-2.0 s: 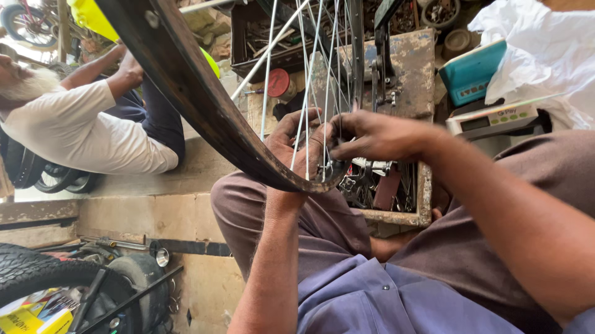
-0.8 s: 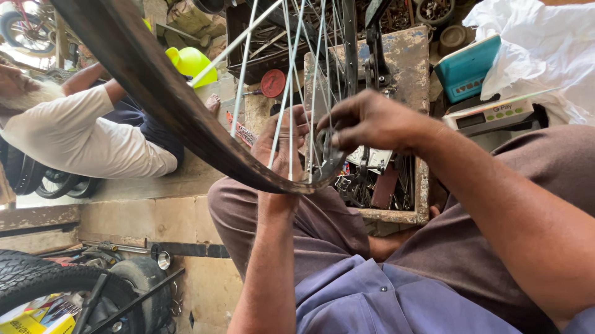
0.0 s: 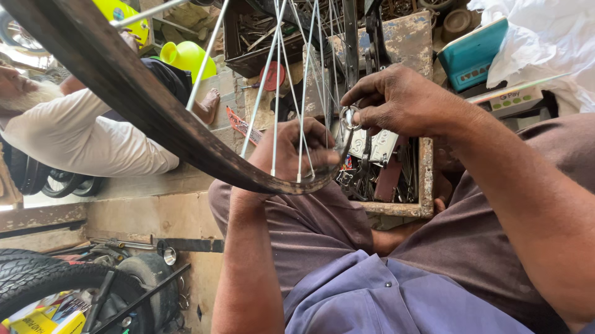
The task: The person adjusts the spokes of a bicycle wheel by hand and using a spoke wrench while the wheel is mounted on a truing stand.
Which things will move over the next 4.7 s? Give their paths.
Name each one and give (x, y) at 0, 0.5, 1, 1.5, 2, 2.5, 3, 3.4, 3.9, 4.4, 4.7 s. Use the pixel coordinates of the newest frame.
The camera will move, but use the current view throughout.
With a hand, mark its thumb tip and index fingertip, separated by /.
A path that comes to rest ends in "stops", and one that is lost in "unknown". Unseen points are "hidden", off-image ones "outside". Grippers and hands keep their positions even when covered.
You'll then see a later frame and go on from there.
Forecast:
spoked bicycle wheel: (228, 93) (232, 95) (228, 94) (227, 94) (230, 85) (247, 40) (253, 31) (254, 37) (268, 48) (268, 48) (223, 90)
round metal spoke wrench: (349, 117) (353, 115) (355, 115) (356, 120) (354, 124) (347, 127) (342, 132) (336, 133) (332, 138) (333, 127) (326, 125)
left hand: (334, 154)/(327, 138) (326, 166)/(330, 139) (337, 153)/(333, 133) (336, 156)/(332, 138) (337, 158)/(326, 142) (327, 164)/(321, 139) (327, 158)/(315, 142) (327, 156)/(316, 141) (180, 121)/(175, 105) outside (240, 117)/(244, 102)
right hand: (354, 120)/(344, 104) (358, 116)/(348, 100) (358, 117)/(349, 100) (361, 124)/(352, 106) (354, 125)/(345, 111) (352, 130)/(341, 117) (347, 133)/(339, 120) (337, 136)/(331, 124) (331, 134)/(327, 124) (332, 128)/(326, 119) (332, 126)/(325, 114)

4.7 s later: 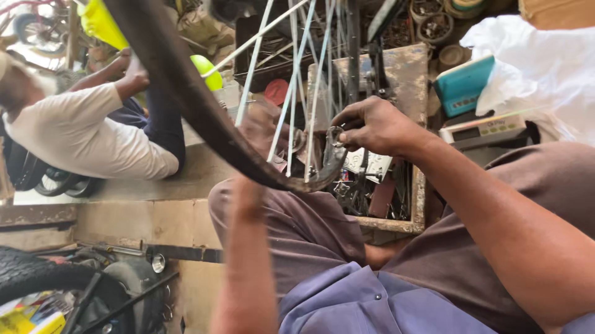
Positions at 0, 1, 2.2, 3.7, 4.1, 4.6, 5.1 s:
spoked bicycle wheel: (253, 93) (255, 89) (257, 85) (261, 94) (262, 89) (259, 84) (258, 54)
round metal spoke wrench: (336, 136) (330, 147) (335, 152) (338, 151) (337, 147) (335, 150) (343, 147)
left hand: (258, 121)/(262, 108) (317, 119)/(320, 124) (324, 121)/(323, 128) (330, 138)/(324, 122) stops
right hand: (341, 138)/(335, 127) (333, 153)/(332, 141) (344, 159)/(336, 146) (341, 152)/(331, 138) (340, 153)/(336, 145) (340, 151)/(334, 145) (348, 154)/(336, 145)

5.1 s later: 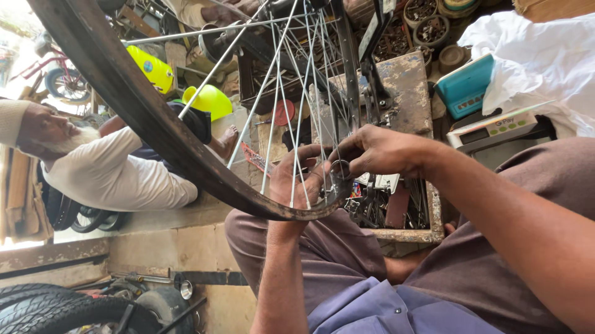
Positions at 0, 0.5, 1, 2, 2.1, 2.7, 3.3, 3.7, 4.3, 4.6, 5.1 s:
spoked bicycle wheel: (237, 102) (235, 100) (241, 108) (257, 138) (254, 139) (252, 140) (253, 139) (250, 144) (256, 143) stops

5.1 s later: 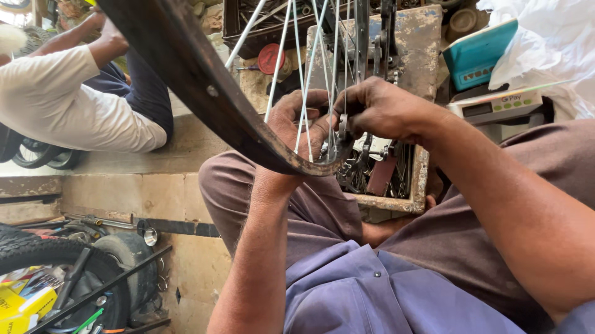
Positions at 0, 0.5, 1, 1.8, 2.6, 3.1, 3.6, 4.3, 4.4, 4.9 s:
spoked bicycle wheel: (255, 82) (255, 85) (251, 85) (246, 79) (241, 70) (234, 72) (233, 67) (238, 65) (237, 65) (242, 88)
round metal spoke wrench: (343, 126) (341, 126) (343, 126) (344, 92) (365, 112) (337, 137) (360, 93) (343, 125) (358, 109) (343, 129)
left hand: (334, 120)/(327, 98) (334, 119)/(326, 99) (334, 118)/(324, 100) (321, 112)/(326, 102) (332, 129)/(334, 119) (313, 105)/(319, 100) (347, 136)/(341, 119) (334, 97)/(336, 112) (336, 102)/(337, 103) (335, 111)/(331, 114)
right hand: (347, 127)/(332, 116) (346, 130)/(336, 120) (347, 131)/(337, 120) (352, 97)/(348, 82) (368, 110)/(361, 96) (348, 138)/(333, 124) (366, 95)/(364, 82) (350, 127)/(344, 110) (356, 122)/(353, 101) (353, 136)/(343, 111)

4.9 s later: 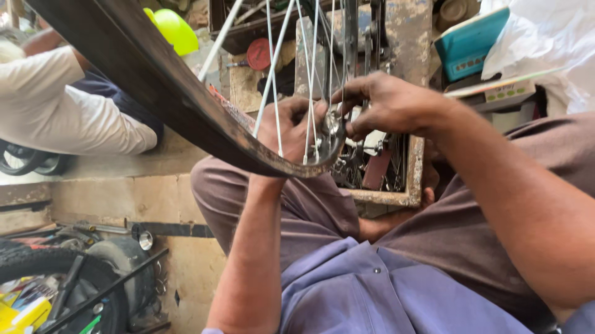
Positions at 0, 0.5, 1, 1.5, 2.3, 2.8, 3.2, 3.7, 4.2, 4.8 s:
spoked bicycle wheel: (228, 83) (223, 76) (228, 75) (228, 73) (223, 68) (222, 65) (222, 56) (222, 62) (223, 67) (223, 68)
round metal spoke wrench: (335, 123) (337, 128) (338, 129) (336, 122) (334, 121) (344, 121) (332, 117) (340, 110) (327, 116) (329, 122)
left hand: (326, 105)/(322, 108) (331, 102)/(330, 113) (338, 112)/(321, 118) (333, 106)/(334, 105) (336, 117)/(328, 103) (328, 114)/(337, 106) (315, 94)/(315, 85) (323, 99)/(321, 97) (326, 102)/(322, 99) (310, 92)/(303, 81)
right hand: (344, 130)/(334, 105) (345, 132)/(334, 106) (339, 132)/(331, 112) (337, 124)/(333, 114) (338, 124)/(334, 110) (342, 130)/(340, 112) (334, 118)/(326, 109) (339, 109)/(339, 99) (331, 116)/(326, 110) (328, 124)/(320, 110)

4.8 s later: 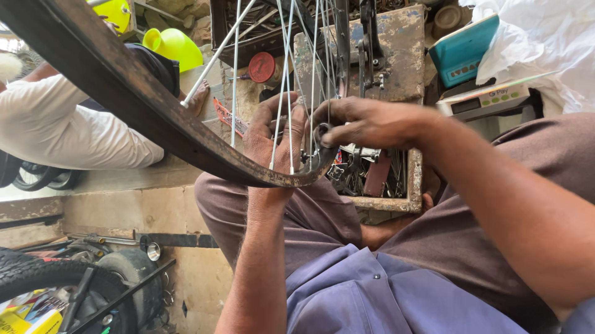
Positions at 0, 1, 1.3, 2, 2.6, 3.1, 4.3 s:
spoked bicycle wheel: (218, 89) (224, 98) (227, 99) (229, 99) (229, 98) (223, 101) (213, 60)
round metal spoke wrench: (323, 135) (317, 138) (329, 135) (330, 136) (326, 137) (326, 136) (346, 94)
left hand: (302, 109)/(295, 98) (282, 112)/(265, 89) (284, 112)/(269, 90) (290, 113)/(274, 91) (288, 112)/(276, 92) (289, 112)/(281, 96) (337, 136)/(328, 128)
right hand: (321, 138)/(313, 124) (321, 140)/(318, 131) (338, 139)/(322, 125) (333, 140)/(335, 127) (329, 139)/(315, 129) (334, 140)/(323, 124) (351, 93)/(349, 80)

